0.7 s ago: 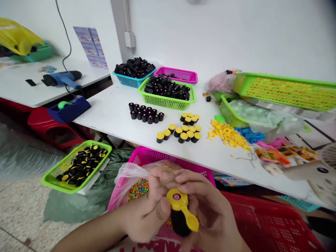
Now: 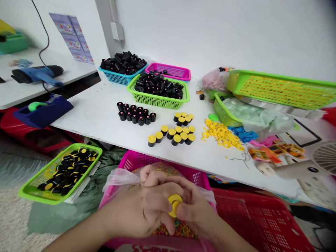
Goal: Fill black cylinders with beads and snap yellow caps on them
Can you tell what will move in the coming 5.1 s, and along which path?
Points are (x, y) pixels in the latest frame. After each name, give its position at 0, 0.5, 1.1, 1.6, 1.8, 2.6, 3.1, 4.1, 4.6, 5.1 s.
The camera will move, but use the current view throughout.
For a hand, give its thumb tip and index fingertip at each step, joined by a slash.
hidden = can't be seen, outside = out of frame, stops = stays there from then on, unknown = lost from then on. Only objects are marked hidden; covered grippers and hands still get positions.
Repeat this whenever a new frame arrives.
black cylinder: (172, 206) (159, 173) (165, 138) stops
yellow flip cap: (175, 205) (161, 170) (165, 133) stops
black cylinder: (122, 115) (122, 115) (122, 115) (124, 127) (144, 179) (154, 219) (163, 218) (158, 186) (155, 218) (129, 147)
yellow flip cap: hidden hidden hidden (200, 161) (166, 184) (155, 218) (165, 210) (159, 191) (155, 225) (131, 143)
left hand: (170, 212)/(172, 230) (154, 172)/(163, 164) (134, 130)/(125, 119) (128, 133)/(123, 128) (149, 191)/(140, 176) (149, 205)/(157, 198) (160, 198)/(162, 191) (149, 189)/(164, 183) unknown
right hand: (179, 217)/(169, 181) (177, 173)/(173, 152) (209, 128)/(207, 131) (198, 160)/(195, 162) (178, 188)/(168, 185) (165, 225)/(150, 218) (175, 225)/(163, 214) (167, 199)/(153, 183) (155, 235)/(161, 190) (206, 142)/(204, 137)

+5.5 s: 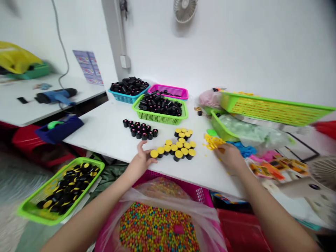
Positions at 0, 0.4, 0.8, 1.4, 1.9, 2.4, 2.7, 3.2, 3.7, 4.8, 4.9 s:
black cylinder: hidden hidden (131, 136) (148, 212) (151, 214) (162, 222) (163, 210) (165, 194) (165, 186) (162, 150) (162, 150)
yellow flip cap: hidden (227, 156) (201, 177) (156, 217) (151, 212) (164, 217) (172, 216) (172, 197) (166, 185) (163, 146) (163, 146)
black cylinder: hidden hidden hidden hidden hidden hidden hidden (144, 134) (144, 134) (135, 140) (137, 153)
yellow flip cap: hidden hidden hidden hidden hidden hidden hidden hidden hidden (203, 153) (188, 167)
left hand: (155, 159)/(148, 145) (135, 139)/(128, 127) (134, 140)/(128, 129) (151, 240)/(147, 199) (144, 201)/(150, 183) (155, 214)/(163, 195) (175, 227)/(173, 206) unknown
right hand: (217, 149)/(217, 150) (232, 155)/(229, 153) (202, 175)/(198, 166) (158, 213)/(157, 201) (158, 228)/(152, 211) outside/(166, 217) (173, 221)/(171, 192) (175, 199)/(164, 193) (177, 187)/(172, 171) (204, 160)/(205, 156) (191, 175)/(188, 170)

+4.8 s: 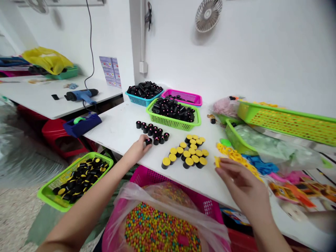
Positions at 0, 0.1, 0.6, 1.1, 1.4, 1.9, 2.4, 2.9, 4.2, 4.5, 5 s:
black cylinder: (149, 141) (152, 154) (166, 224) outside (184, 245) (182, 221) (172, 189) (167, 161) stops
yellow flip cap: (218, 162) (201, 175) (168, 219) (173, 230) (185, 240) (181, 220) (172, 186) (167, 157) stops
black cylinder: hidden hidden hidden hidden hidden (158, 141) (158, 141) (158, 141) (161, 247) (168, 247) outside
yellow flip cap: hidden hidden hidden hidden hidden hidden hidden hidden (173, 246) (169, 240) (178, 232)
left hand: (150, 147)/(149, 140) (153, 160)/(152, 149) (161, 211)/(162, 203) (169, 205)/(171, 201) outside/(186, 232) (176, 228)/(184, 228) (169, 191)/(172, 185) (165, 163)/(162, 151) outside/(174, 236) (164, 231)/(176, 225) (173, 216)/(184, 208)
right hand: (218, 171)/(219, 167) (203, 184)/(201, 178) (174, 243)/(169, 225) (189, 250)/(177, 227) (193, 251)/(197, 240) (188, 234)/(178, 194) (188, 188)/(185, 175) (223, 159)/(219, 158) outside outside/(174, 251) outside/(181, 228)

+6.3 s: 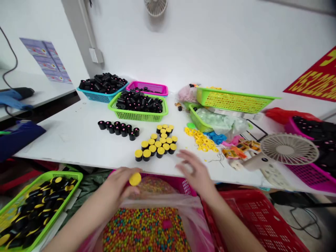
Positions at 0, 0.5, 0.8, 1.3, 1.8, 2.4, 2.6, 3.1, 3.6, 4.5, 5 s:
black cylinder: (134, 182) (140, 161) stops
yellow flip cap: (135, 178) (139, 156) stops
black cylinder: (132, 136) (132, 136) (131, 135) (136, 172) (134, 212) (140, 215) (146, 235) (148, 219) (151, 208) (142, 145) (142, 145)
yellow flip cap: hidden hidden (209, 145) (160, 185) (130, 213) (138, 214) (142, 215) (148, 220) (156, 207) (142, 140) (142, 140)
black cylinder: (136, 132) (136, 132) (136, 132) (136, 132) (136, 132) (136, 132) (136, 132) (136, 132) (136, 132) (136, 132) (132, 139)
yellow flip cap: hidden hidden hidden hidden hidden hidden hidden hidden hidden (203, 138) (175, 164)
left hand: (137, 184)/(141, 171) (140, 161)/(136, 140) (135, 137)/(131, 130) (140, 177)/(137, 168) (137, 223)/(139, 177) (135, 202)/(151, 185) (136, 194)/(154, 187) (152, 227)/(154, 195) (153, 210)/(163, 203) (134, 144)/(132, 129) (137, 143)/(136, 137)
right hand: (180, 166)/(177, 157) (203, 150)/(202, 150) (209, 144)/(208, 143) (177, 188)/(168, 187) (156, 221)/(140, 219) (157, 219)/(141, 225) (158, 227)/(147, 215) (162, 236)/(160, 208) (155, 206)/(145, 196) (204, 139)/(205, 138) (181, 168)/(178, 158)

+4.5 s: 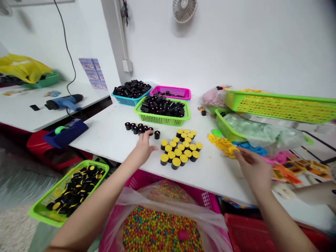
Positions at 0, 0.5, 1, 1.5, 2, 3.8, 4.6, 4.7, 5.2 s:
black cylinder: (157, 134) (154, 141) (160, 212) (169, 240) (179, 249) hidden hidden hidden hidden
yellow flip cap: (234, 149) (198, 174) (170, 211) (171, 235) (177, 229) hidden hidden hidden hidden
bunch of black cylinders: (139, 128) (139, 128) (139, 128) (139, 128) (139, 128) (141, 130) (143, 129) (143, 130) (145, 133)
left hand: (155, 146)/(155, 132) (159, 145)/(157, 140) (168, 224)/(168, 188) (161, 223)/(169, 201) (170, 213)/(170, 200) (139, 134)/(130, 120) (139, 136)/(144, 119) (143, 131)/(147, 118) (156, 129)/(154, 127)
right hand: (235, 151)/(236, 149) (205, 179)/(202, 168) (195, 229)/(173, 222) outside/(171, 239) (188, 247)/(178, 231) unknown

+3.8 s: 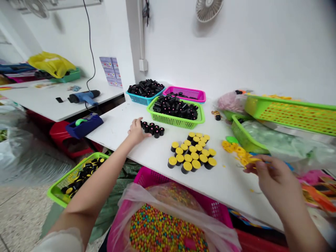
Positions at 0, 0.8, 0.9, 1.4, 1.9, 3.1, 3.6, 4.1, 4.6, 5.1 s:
yellow flip cap: hidden (216, 177) (215, 178) (217, 183) (218, 187) (220, 203) (197, 200) (170, 232) (168, 245) (170, 239)
black cylinder: hidden hidden hidden hidden hidden (142, 147) (138, 158) (163, 225) (165, 240) (168, 241)
bunch of black cylinders: (152, 130) (154, 129) (155, 129) (156, 133) (161, 134) (156, 147) stops
left hand: (150, 133)/(142, 118) (150, 135)/(156, 118) (154, 130)/(158, 118) (167, 130)/(165, 127) (164, 135)/(163, 130) (146, 147)/(148, 129) (140, 163)/(139, 146) (165, 238)/(167, 215) (166, 238)/(171, 207) (165, 229)/(170, 218)

